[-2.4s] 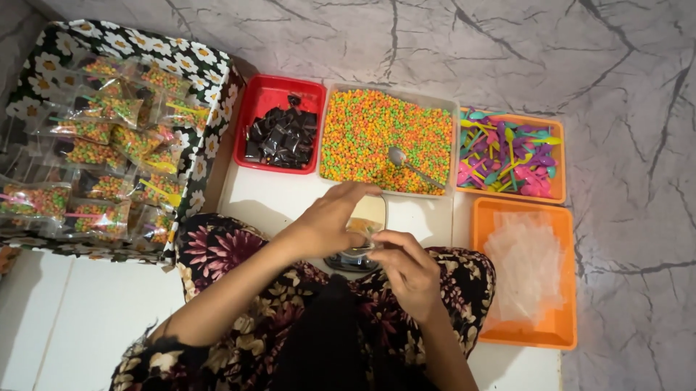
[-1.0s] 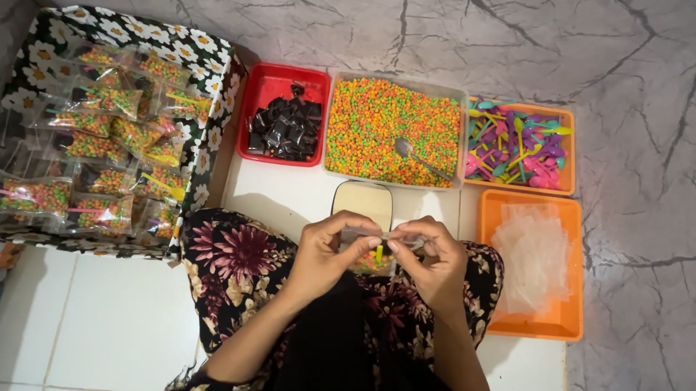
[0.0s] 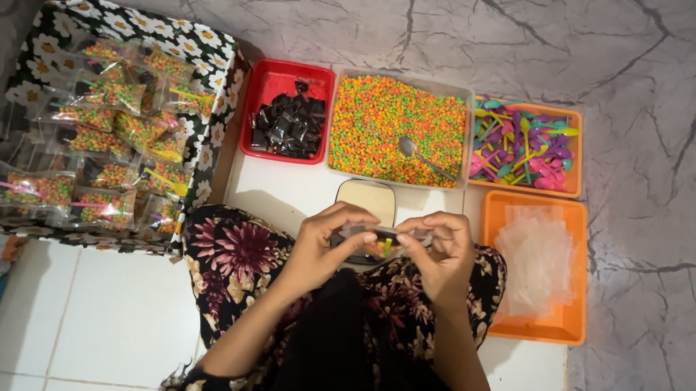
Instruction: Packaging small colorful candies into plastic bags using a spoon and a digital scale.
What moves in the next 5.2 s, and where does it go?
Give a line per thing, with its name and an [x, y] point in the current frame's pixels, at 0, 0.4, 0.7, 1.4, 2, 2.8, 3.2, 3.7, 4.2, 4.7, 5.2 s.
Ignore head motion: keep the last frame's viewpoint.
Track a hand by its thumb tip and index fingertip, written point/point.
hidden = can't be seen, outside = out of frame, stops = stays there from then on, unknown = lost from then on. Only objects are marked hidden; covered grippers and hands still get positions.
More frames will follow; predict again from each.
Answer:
clear candy bag with yellow spoon: [381, 242] [311, 208] [198, 199] [68, 157] [105, 150] stops
clear candy bag with pink spoon: hidden hidden hidden hidden hidden hidden hidden [565, 261] [383, 230] [379, 213] [371, 209]
left hand: [375, 237]/[379, 225] [271, 205]/[273, 195] [140, 210]/[136, 202] [39, 149]/[18, 152] [284, 208]/[283, 202] [288, 204]/[288, 199] [289, 209]/[285, 208] [299, 209]/[294, 198] [397, 214]/[395, 177] [382, 215]/[369, 185] [359, 230]/[371, 210]
right hand: [399, 235]/[426, 222] [425, 218]/[430, 215] [420, 227]/[422, 218] [413, 227]/[415, 224] [410, 238]/[411, 230] [535, 271]/[543, 263] [514, 244]/[552, 243] [575, 265]/[570, 261] [410, 231]/[403, 225] [386, 212]/[392, 209] [386, 211]/[395, 211]

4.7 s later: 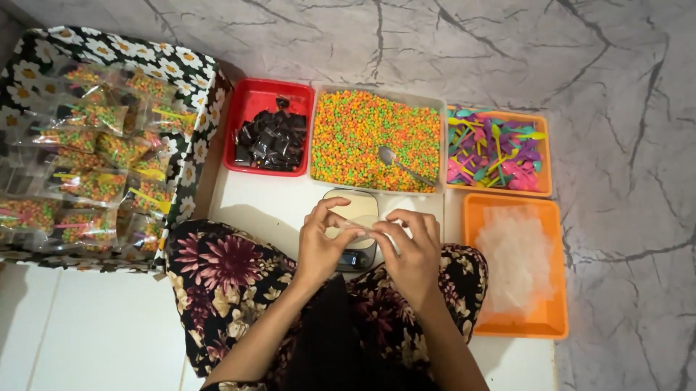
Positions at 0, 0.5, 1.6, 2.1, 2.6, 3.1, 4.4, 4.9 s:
clear candy bag with pink spoon: [363, 231] [355, 227] [364, 237] [377, 211] [397, 204] [393, 222] [324, 225] [309, 202]
small pink plastic spoon: hidden hidden hidden hidden [468, 170] [458, 218] [325, 225] [309, 204]
left hand: [367, 233]/[352, 205] [346, 249]/[357, 228] [371, 264]/[377, 227] [390, 226]/[385, 195] [411, 222]/[410, 185] [406, 247]/[406, 210] [341, 238]/[335, 207] [330, 213]/[318, 183]
right hand: [369, 230]/[375, 226] [370, 229]/[378, 228] [390, 245]/[386, 241] [466, 174]/[472, 164] [459, 170]/[470, 164] [477, 213]/[488, 205] [423, 194]/[419, 190] [412, 178]/[411, 172]

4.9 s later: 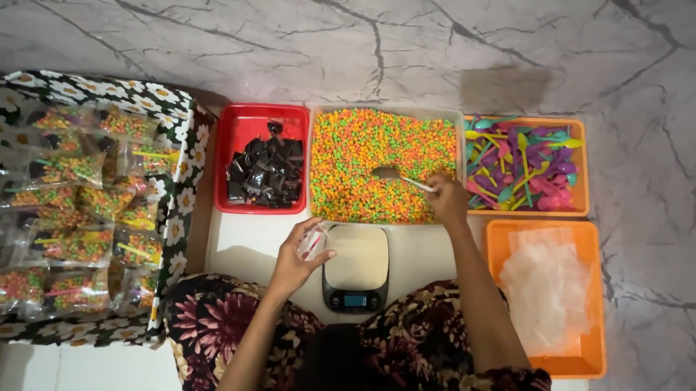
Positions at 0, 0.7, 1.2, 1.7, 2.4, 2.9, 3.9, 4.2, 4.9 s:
clear candy bag with pink spoon: [313, 243] [339, 212] [377, 182] [340, 189] [370, 182] [348, 176] [383, 171] [369, 170] [340, 180]
metal spoon: [403, 179] [392, 176] [404, 166] [409, 197] [419, 162] [442, 173] [416, 165] [432, 169] [421, 191]
left hand: [337, 254]/[322, 220] [363, 229]/[340, 181] [388, 199]/[374, 157] [358, 201]/[339, 162] [381, 201]/[367, 156] [370, 185]/[346, 144] [389, 186]/[379, 148] [386, 179]/[368, 142] [364, 186]/[350, 148]
right hand: [429, 192]/[428, 185] [434, 164]/[432, 159] [436, 153]/[433, 135] [433, 189]/[429, 179] [466, 147]/[463, 135] [464, 175]/[465, 164] [452, 162]/[451, 149] [469, 182]/[470, 167] [461, 193]/[462, 184]

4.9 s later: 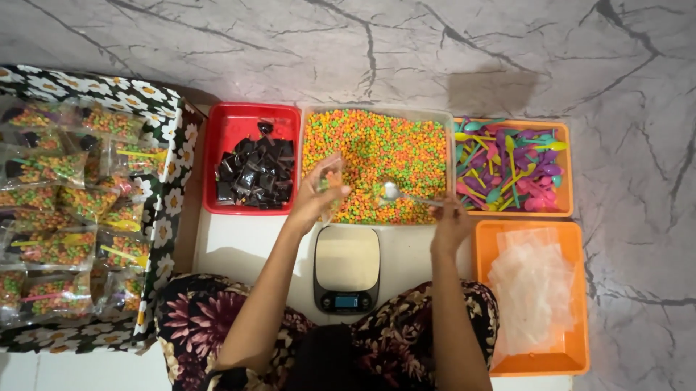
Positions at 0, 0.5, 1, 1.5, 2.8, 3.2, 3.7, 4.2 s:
clear candy bag with pink spoon: [329, 185] [357, 184] [355, 201] [360, 227] [353, 256] stops
metal spoon: [409, 197] [398, 178] [405, 197] [402, 191] stops
small pink plastic spoon: hidden hidden hidden [367, 227] [357, 259] stops
left hand: [354, 192]/[340, 153] [372, 193]/[359, 159] [361, 209]/[353, 178] [354, 209]/[354, 176] [299, 272]/[301, 268] [296, 272]/[300, 278] [297, 268]/[282, 245] [299, 266]/[285, 243]
right hand: [449, 198]/[450, 190] [441, 185]/[441, 172] [428, 219]/[445, 194] [365, 221]/[380, 180] [384, 256]/[390, 246] [404, 257]/[408, 246] [404, 257]/[408, 246] [382, 253]/[393, 240]

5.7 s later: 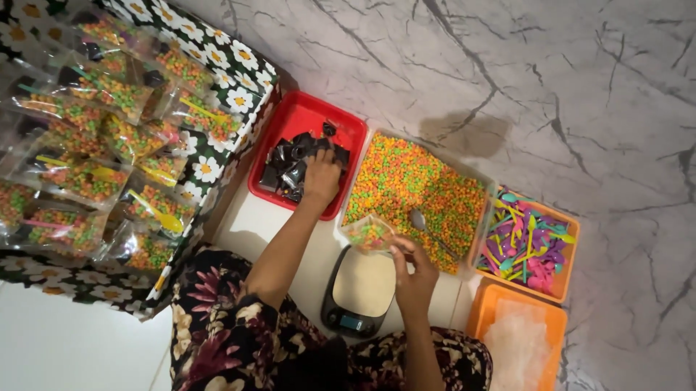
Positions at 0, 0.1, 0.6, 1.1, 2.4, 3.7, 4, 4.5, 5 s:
clear candy bag with pink spoon: [369, 234] [367, 233] [366, 238] [389, 275] [426, 335] [425, 363] [426, 372] outside outside
small dark chocolate sachet: [323, 159] [324, 159] [336, 165] [415, 290] [427, 337] [432, 358] [430, 359] [422, 365] [414, 361]
left hand: [334, 174]/[337, 166] [334, 177]/[336, 167] [346, 168]/[345, 165] [408, 278]/[410, 270] [402, 321]/[397, 289] [433, 374]/[446, 337] [437, 372]/[440, 347] [436, 366]/[440, 351] [431, 367]/[429, 351]
right hand: [390, 246]/[392, 236] [387, 245]/[389, 234] [380, 246]/[387, 234] [409, 293]/[416, 289] [444, 362]/[440, 371] [445, 372]/[431, 360] [450, 378]/[441, 363] [454, 372]/[461, 355] [433, 363]/[448, 341]

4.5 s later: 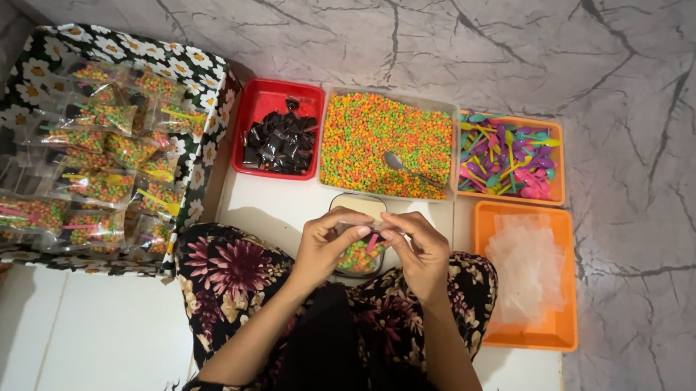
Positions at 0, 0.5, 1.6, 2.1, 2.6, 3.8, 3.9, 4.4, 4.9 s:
clear candy bag with pink spoon: [360, 250] [360, 251] [225, 220] [98, 204] [16, 81] hidden hidden hidden hidden
small pink plastic spoon: [371, 243] [371, 246] [235, 214] [97, 202] hidden hidden hidden hidden hidden
small dark chocolate sachet: [357, 232] [355, 236] [222, 212] hidden hidden hidden hidden hidden hidden
left hand: [371, 232]/[373, 221] [369, 237]/[365, 224] [211, 219]/[210, 208] [71, 221]/[78, 219] [98, 134]/[80, 131] [294, 221]/[282, 202] [289, 220]/[282, 203] [291, 223]/[286, 208] [304, 224]/[297, 210]
right hand: [384, 230]/[382, 213] [373, 235]/[380, 213] [405, 242]/[408, 230] [412, 239]/[414, 230] [414, 238]/[414, 232] [443, 236]/[448, 226] [475, 244]/[482, 229] [510, 267]/[530, 263] [488, 261]/[522, 245]

